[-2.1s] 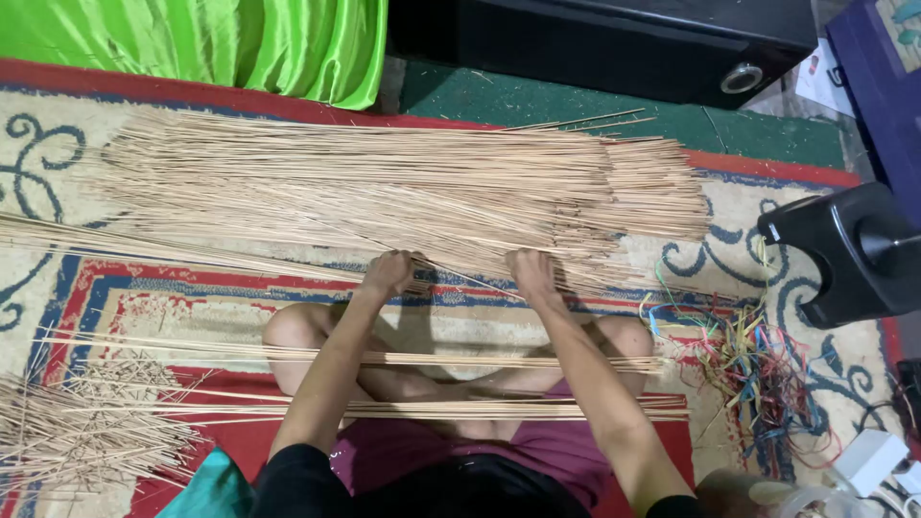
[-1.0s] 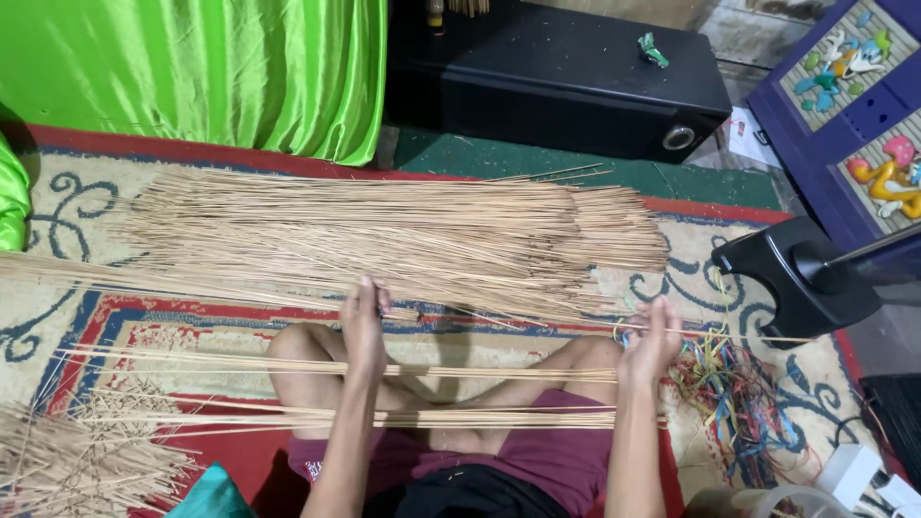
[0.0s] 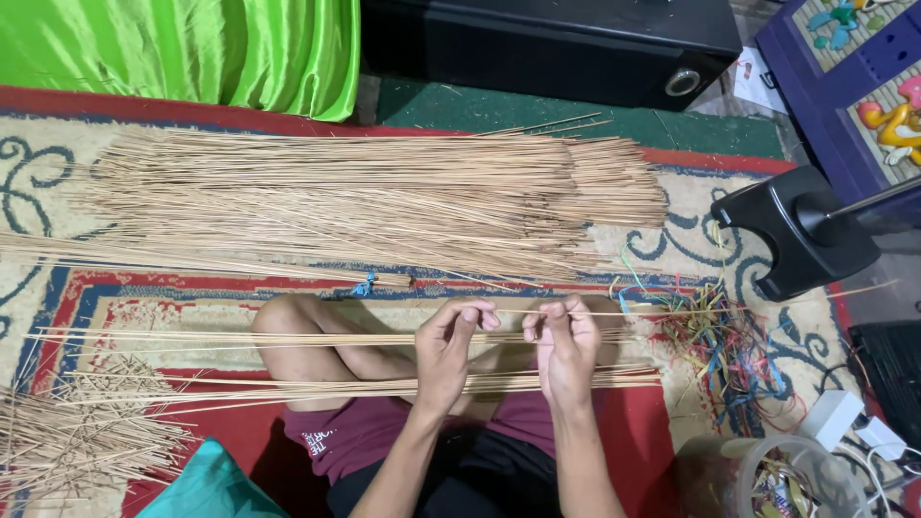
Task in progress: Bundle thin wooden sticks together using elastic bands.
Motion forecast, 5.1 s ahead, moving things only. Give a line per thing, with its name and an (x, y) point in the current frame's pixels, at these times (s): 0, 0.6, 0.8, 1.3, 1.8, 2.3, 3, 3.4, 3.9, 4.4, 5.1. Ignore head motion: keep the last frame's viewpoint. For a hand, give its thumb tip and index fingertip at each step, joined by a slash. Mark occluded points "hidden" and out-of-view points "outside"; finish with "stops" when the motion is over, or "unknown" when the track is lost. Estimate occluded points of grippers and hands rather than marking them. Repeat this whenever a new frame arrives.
long thin wooden stick: (691, 312) (723, 319) (727, 329) (724, 323) (725, 329) (715, 372) (698, 336) (711, 316) (679, 330) (641, 303) (616, 317)
left hand: (473, 306)/(494, 308) (494, 327)/(501, 330) (499, 333)/(490, 306) (487, 331)/(487, 330) (472, 324)/(485, 324) (465, 311)/(479, 311) (448, 323)/(453, 357) (427, 297)/(434, 298) (463, 299)/(490, 313) (479, 291)/(512, 300) (463, 289)/(494, 296)
right hand: (558, 303)/(548, 310) (572, 317)/(573, 331) (576, 316)/(575, 326) (564, 323)/(566, 330) (548, 331)/(547, 333) (539, 324)/(546, 325) (544, 309)/(551, 322) (573, 308)/(560, 314) (563, 309)/(539, 311) (559, 290)/(541, 271) (546, 299)/(551, 272)

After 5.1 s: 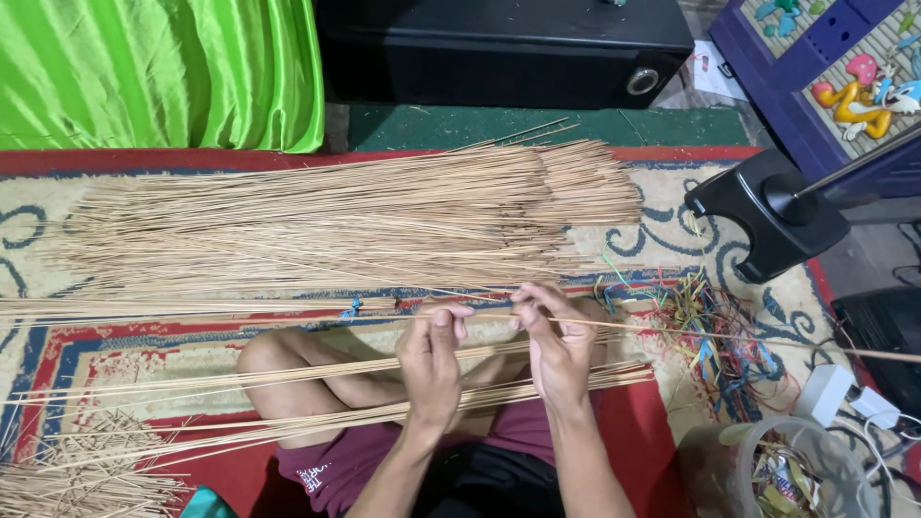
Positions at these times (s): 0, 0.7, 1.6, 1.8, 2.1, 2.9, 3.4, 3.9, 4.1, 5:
long thin wooden stick: (590, 322) (555, 320) (505, 326) (496, 336) (477, 332) (435, 318) (456, 331) (446, 332) (426, 334) (379, 324)
left hand: (438, 311)/(469, 314) (428, 313)/(455, 318) (417, 329)/(447, 327) (419, 334)/(447, 337) (428, 327)/(451, 333) (408, 317)/(422, 310) (444, 325)/(461, 324) (465, 331)/(477, 333) (466, 333)/(477, 327) (448, 326)/(454, 319)
right hand: (522, 310)/(523, 284) (545, 312)/(540, 291) (542, 313)/(539, 286) (539, 319)/(534, 295) (536, 317)/(530, 292) (572, 308)/(569, 284) (521, 335)/(514, 326) (528, 333)/(519, 326) (525, 333)/(520, 325) (544, 321)/(544, 288)

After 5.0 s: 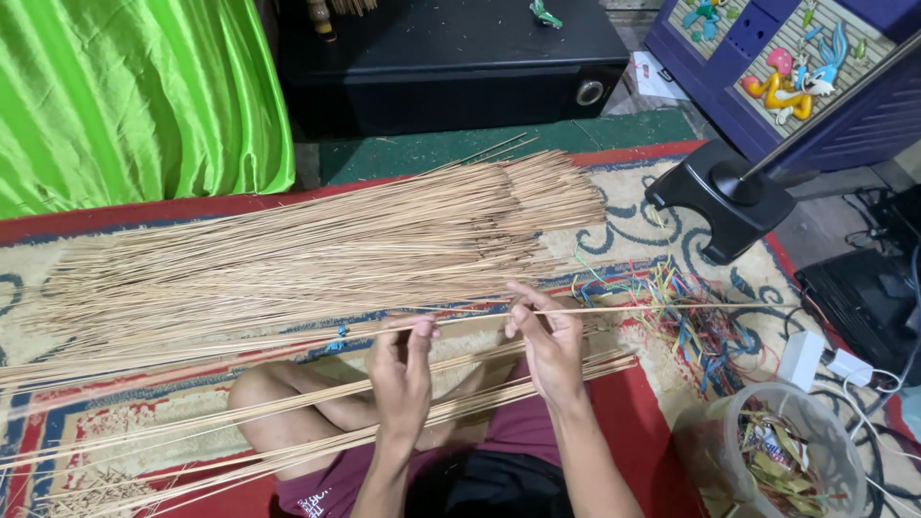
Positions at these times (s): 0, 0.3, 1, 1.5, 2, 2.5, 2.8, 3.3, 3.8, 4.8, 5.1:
long thin wooden stick: (360, 334) (336, 342) (287, 351) (274, 332) (262, 345) (238, 345) (234, 350) (248, 377) (252, 356) (261, 365) (256, 355)
left hand: (424, 327)/(430, 321) (438, 329)/(445, 325) (412, 331)/(427, 326) (383, 315)/(393, 316) (395, 322)/(407, 324) (400, 320)/(409, 321) (389, 319)/(403, 323) (435, 333)/(446, 328) (413, 328)/(426, 326) (416, 338)/(428, 332) (409, 336)/(420, 332)
right hand: (514, 312)/(511, 283) (505, 316)/(501, 289) (518, 306)/(509, 290) (552, 293)/(550, 277) (540, 297)/(540, 272) (534, 293)/(535, 265) (523, 297)/(519, 274) (495, 316)/(484, 320) (518, 326)/(511, 319) (526, 320)/(513, 315) (524, 321)/(512, 323)

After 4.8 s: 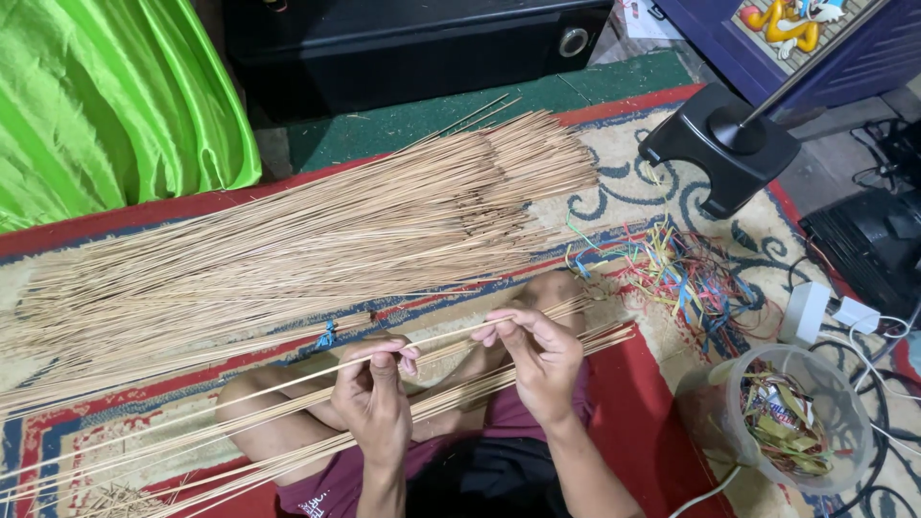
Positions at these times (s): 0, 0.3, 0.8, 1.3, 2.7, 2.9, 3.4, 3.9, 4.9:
long thin wooden stick: (209, 409) (201, 399) (191, 423) (167, 375) (173, 402) (179, 395) (190, 383) (230, 390) (287, 385)
left hand: (384, 355)/(398, 345) (377, 353)/(389, 345) (397, 352)/(412, 344) (382, 342)/(401, 344) (391, 344)/(408, 347) (404, 341)/(419, 346) (428, 343)/(440, 345) (406, 341)/(426, 339) (422, 338)/(442, 329)
right hand: (503, 324)/(490, 317) (499, 327)/(488, 327) (507, 322)/(496, 319) (501, 339)/(486, 339) (484, 334)/(476, 335) (482, 335)/(469, 365) (473, 352)/(458, 355) (496, 315)/(490, 336) (505, 311)/(499, 311)

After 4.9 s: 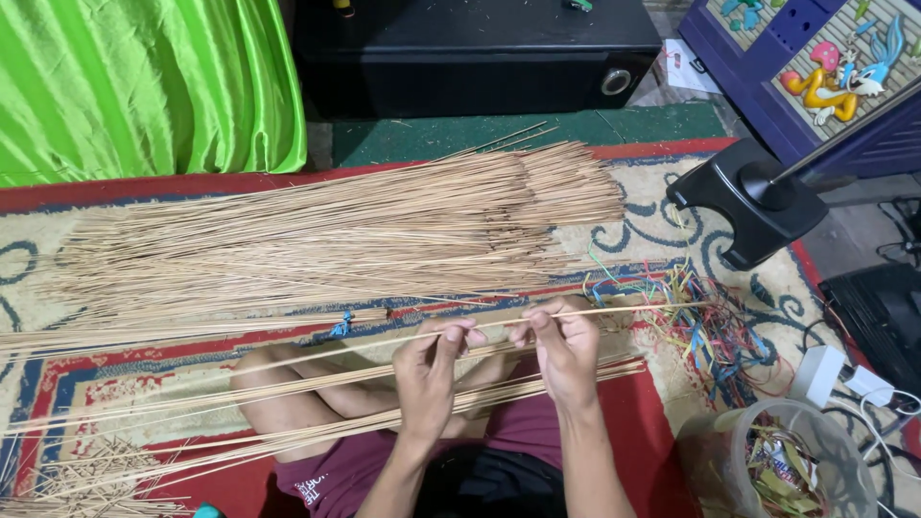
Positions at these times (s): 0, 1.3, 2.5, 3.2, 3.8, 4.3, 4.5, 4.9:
long thin wooden stick: (324, 354) (353, 346) (352, 350) (343, 342) (405, 333) (396, 312) (461, 317) (480, 298)
left hand: (457, 328)/(475, 323) (431, 336)/(457, 336) (463, 339)/(467, 342) (452, 334)/(442, 327) (420, 320)/(402, 311) (358, 301)/(367, 292) (412, 317)/(419, 318) (412, 313)/(416, 336)
right hand: (536, 316)/(528, 317) (524, 332)/(522, 331) (528, 313)/(524, 321) (521, 315)/(498, 277) (498, 320)/(486, 314) (531, 294)/(512, 298) (510, 303)/(494, 308) (544, 289)/(529, 291)

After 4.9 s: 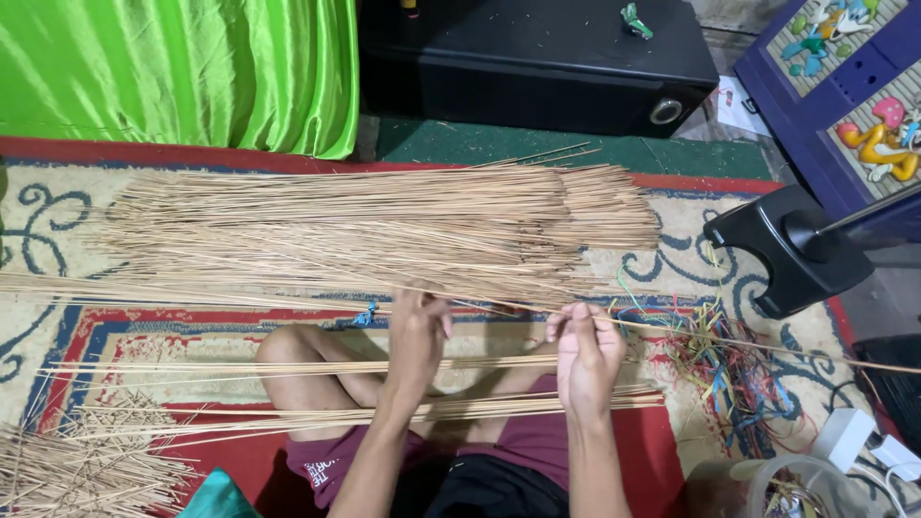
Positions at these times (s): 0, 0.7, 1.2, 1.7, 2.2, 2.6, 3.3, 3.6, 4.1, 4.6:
long thin wooden stick: (518, 305) (586, 318) (634, 319) (697, 338) (677, 326) (675, 364) (639, 339) (659, 352) (643, 359) (632, 365)
left hand: (447, 310)/(449, 333) (470, 303)/(486, 302) (435, 312)/(456, 310) (454, 344)/(479, 343) (451, 353)/(471, 347) (435, 337)/(460, 333) (451, 353)/(471, 345) (448, 354)/(452, 312) (474, 352)/(484, 356) (486, 355)/(498, 363)
right hand: (584, 305)/(568, 305) (569, 308)/(551, 310) (588, 312)/(581, 316) (577, 331)/(570, 338) (561, 343)/(546, 349) (545, 347)/(534, 345) (547, 335)/(535, 335) (556, 333)/(544, 334) (546, 345)/(534, 350) (539, 357)/(523, 354)

